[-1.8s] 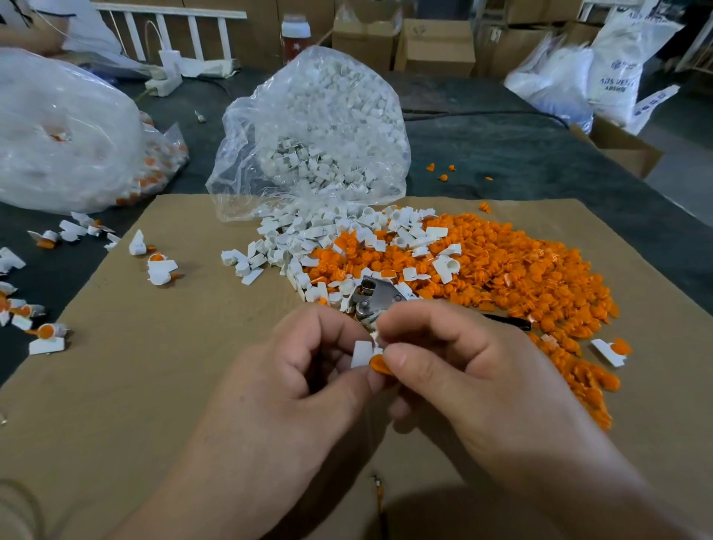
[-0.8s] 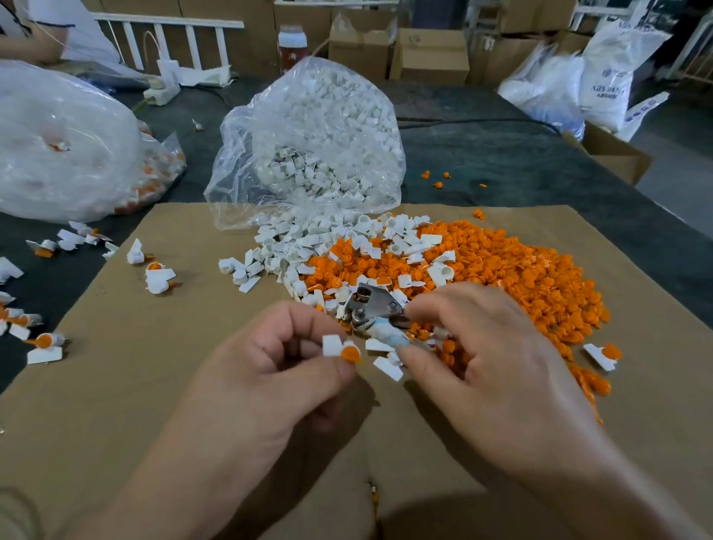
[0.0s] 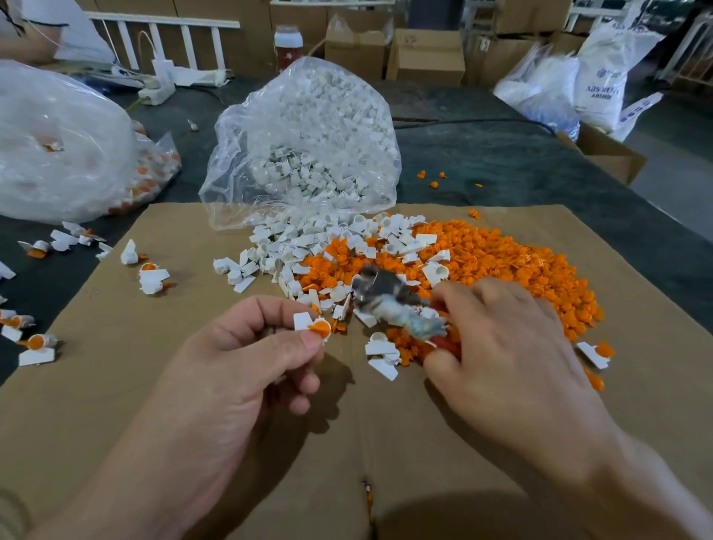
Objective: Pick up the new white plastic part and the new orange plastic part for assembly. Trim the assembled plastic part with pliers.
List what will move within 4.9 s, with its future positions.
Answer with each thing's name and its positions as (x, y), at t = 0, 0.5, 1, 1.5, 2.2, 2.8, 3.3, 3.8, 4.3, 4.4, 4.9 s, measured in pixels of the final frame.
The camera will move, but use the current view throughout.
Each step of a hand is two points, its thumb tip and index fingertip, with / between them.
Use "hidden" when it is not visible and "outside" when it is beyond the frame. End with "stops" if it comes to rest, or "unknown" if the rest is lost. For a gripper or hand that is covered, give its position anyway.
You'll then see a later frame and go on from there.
pliers with red and black handles and taped grip: (414, 314) (391, 334) (390, 342) (390, 346) (388, 353) (401, 335) (408, 319) stops
assembled white and orange plastic part: (312, 325) (288, 301) (291, 304) (301, 311) (294, 306) (321, 349) (362, 358) (375, 370) (360, 357) (371, 365) (356, 355)
left hand: (324, 357)/(320, 336) (310, 338)/(293, 305) (302, 333)/(295, 304) (296, 333)/(302, 308) (288, 324)/(299, 310) (310, 353)/(322, 352) (344, 356)/(355, 355) (365, 375)/(362, 361) (350, 364)/(351, 376) (364, 375)/(359, 376) (350, 357)/(346, 388)
right hand: (425, 340)/(426, 294) (403, 376)/(388, 318) (398, 386)/(375, 317) (397, 385)/(376, 325) (400, 381)/(419, 387) (390, 364)/(414, 309) (371, 356)/(372, 362) (374, 360)/(380, 400) (365, 367)/(366, 383) (366, 370)/(383, 406) (366, 363)/(376, 389)

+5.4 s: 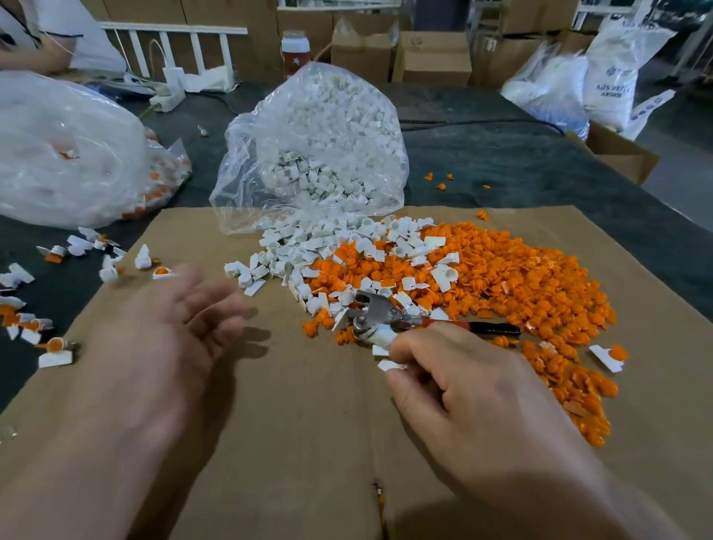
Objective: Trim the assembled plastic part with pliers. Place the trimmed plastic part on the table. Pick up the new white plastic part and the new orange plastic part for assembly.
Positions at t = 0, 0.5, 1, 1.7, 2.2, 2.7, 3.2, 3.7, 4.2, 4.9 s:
pliers with red and black handles and taped grip: (412, 323) (410, 320) (412, 321) (393, 309) stops
white plastic part: hidden hidden (347, 368) (344, 372) (325, 328) (334, 331) (338, 335) (346, 337) (345, 338) (362, 355)
orange plastic part: hidden hidden hidden (375, 398) (391, 374) (410, 348) (403, 340) (392, 348) (401, 338) (380, 359)
left hand: (199, 272)/(218, 277) (323, 353)/(329, 300) (348, 398)/(363, 344) (354, 388)/(364, 365) (329, 330)/(345, 302) (343, 340)/(355, 332) (337, 343)/(357, 332) (351, 359)/(362, 330) (349, 354)/(364, 330) (378, 374)/(374, 352)
right hand: (378, 371)/(379, 371) (367, 402)/(359, 367) (354, 400)/(344, 348) (356, 392)/(353, 368) (382, 361)/(360, 353) (405, 336)/(387, 326) (409, 331)/(378, 316) (401, 329)/(382, 331) (404, 337)/(378, 323) (386, 364)/(369, 351)

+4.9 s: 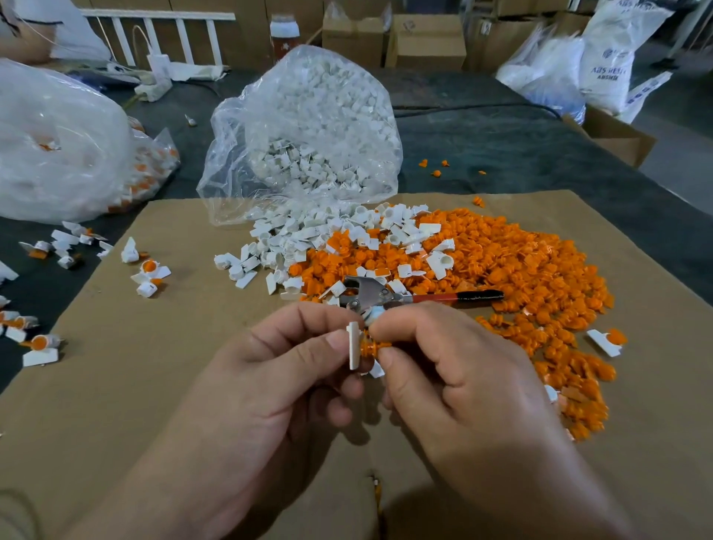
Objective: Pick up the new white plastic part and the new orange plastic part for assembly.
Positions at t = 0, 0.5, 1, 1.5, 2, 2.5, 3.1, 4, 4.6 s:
pliers with red and black handles and taped grip: (403, 299) (403, 299) (403, 299) (403, 299) (403, 299) (403, 299) (403, 299) (402, 317) (408, 305)
white plastic part: (354, 345) (364, 346) (361, 340) (350, 344) (360, 353) (363, 359) (365, 365) (314, 318) (295, 299)
orange plastic part: (373, 349) (376, 354) (372, 353) (360, 355) (370, 367) (379, 374) (381, 378) (325, 324) (308, 305)
left hand: (372, 364)/(368, 342) (369, 362)/(369, 350) (367, 372)/(370, 338) (365, 375)/(361, 333) (375, 383)/(375, 339) (380, 392)/(380, 361) (387, 399)/(389, 344) (344, 366)/(335, 324) (324, 350)/(306, 300)
right hand: (380, 354)/(362, 340) (375, 356)/(361, 352) (371, 357)/(361, 353) (370, 364)/(357, 340) (372, 366)/(366, 338) (380, 363)/(374, 359) (380, 364)/(369, 336) (414, 357)/(409, 285) (416, 346)/(406, 295)

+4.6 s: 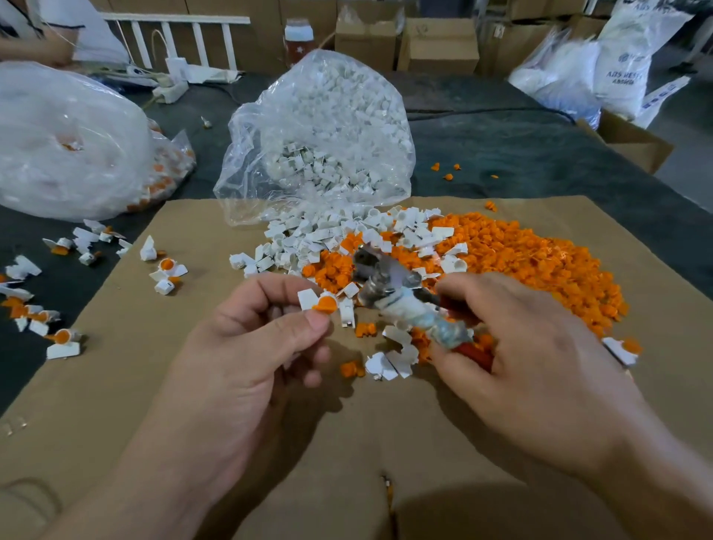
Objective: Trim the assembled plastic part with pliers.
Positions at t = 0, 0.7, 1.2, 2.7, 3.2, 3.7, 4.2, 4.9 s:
pliers with red and black handles and taped grip: (423, 307) (411, 332) (409, 338) (410, 354) (417, 332) (438, 319) stops
white plastic part: (313, 299) (307, 293) (305, 293) (318, 302) (311, 315) (363, 348) (389, 358) (385, 347)
orange plastic part: (325, 305) (319, 299) (316, 300) (324, 312) (319, 322) (371, 360) (382, 357) (403, 352)
left hand: (341, 350)/(323, 301) (321, 326)/(317, 297) (334, 331)/(323, 300) (315, 324)/(328, 307) (308, 330)/(318, 329) (360, 349)/(369, 338) (384, 361)/(375, 365) (380, 353)/(374, 361)
right hand: (430, 348)/(420, 297) (419, 376)/(395, 330) (419, 378)/(392, 332) (410, 375)/(428, 381) (403, 359)/(428, 309) (376, 364)/(386, 358) (383, 364)/(381, 384) (385, 370)/(381, 378)

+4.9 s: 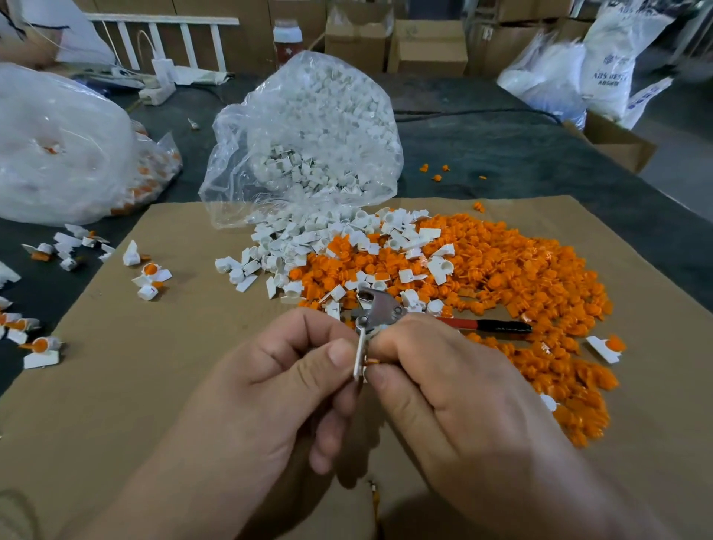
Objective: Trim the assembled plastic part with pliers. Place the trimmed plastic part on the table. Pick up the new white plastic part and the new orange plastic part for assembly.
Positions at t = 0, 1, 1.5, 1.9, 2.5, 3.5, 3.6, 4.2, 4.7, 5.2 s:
white plastic part: (360, 354) (22, 264) stops
orange plastic part: (371, 361) (14, 272) stops
white plastic part: hidden (362, 371) (367, 373) (365, 382) (376, 335) (317, 328) (319, 329) (336, 335) (344, 343) (343, 348)
orange plastic part: hidden (339, 373) (342, 376) (344, 379) (375, 362) (375, 359) (376, 353) (374, 346) (363, 355) (356, 360)
left hand: (360, 358)/(357, 365) (188, 261)/(220, 269) (349, 373)/(354, 373) (349, 372)/(357, 353) (377, 387)/(368, 345) (319, 345)/(316, 338) (319, 346)/(318, 337) (340, 340)/(330, 341) (339, 349)/(342, 343) (343, 353)/(352, 350)
right hand: (366, 376)/(364, 383) (351, 389)/(355, 319) (367, 374)/(371, 370) (340, 387)/(345, 344) (376, 340)/(352, 331) (370, 379)/(343, 338) (371, 367)/(341, 338) (373, 355)/(358, 333) (370, 367)/(353, 353) (366, 363)/(350, 354)

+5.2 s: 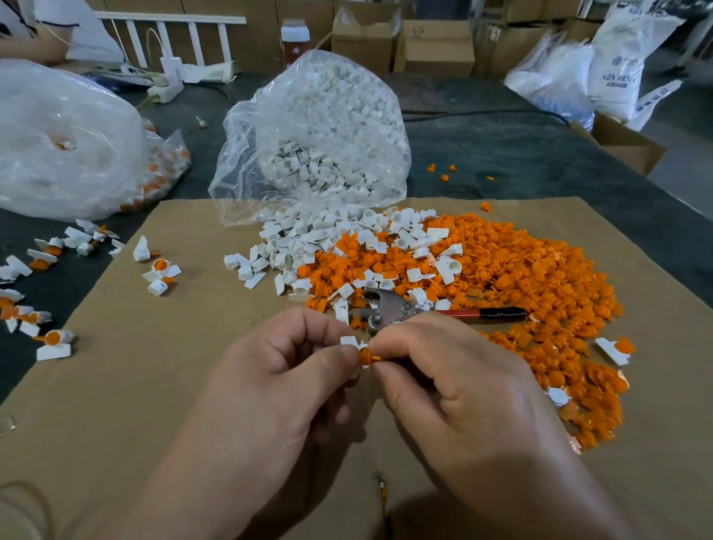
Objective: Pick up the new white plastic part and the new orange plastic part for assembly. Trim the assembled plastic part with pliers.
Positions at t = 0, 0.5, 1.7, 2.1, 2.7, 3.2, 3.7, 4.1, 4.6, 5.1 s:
pliers with red and black handles and taped grip: (423, 313) (423, 313) (423, 313) (423, 313) (422, 330) (424, 330) (413, 316) (406, 343) (406, 347) (416, 359)
white plastic part: (353, 345) (359, 350) (363, 353) (370, 367) (312, 315) (313, 314) (301, 300) (304, 300) (316, 311) (322, 317)
orange plastic part: (368, 356) (373, 359) (376, 366) (386, 382) (324, 318) (324, 318) (314, 304) (316, 307) (327, 319) (333, 326)
left hand: (353, 350)/(362, 347) (400, 388)/(373, 355) (384, 396)/(375, 355) (393, 406)/(384, 366) (329, 344)/(329, 314) (322, 342)/(323, 310) (317, 337)/(315, 304) (313, 333)/(316, 300) (315, 331)/(329, 314) (321, 340)/(337, 319)
right hand: (376, 360)/(360, 351) (375, 360)/(365, 358) (388, 367)/(367, 340) (384, 373)/(378, 357) (431, 357)/(431, 284) (427, 356)/(426, 299) (422, 352)/(403, 308) (421, 380)/(387, 315) (423, 382)/(390, 323) (403, 378)/(429, 377)

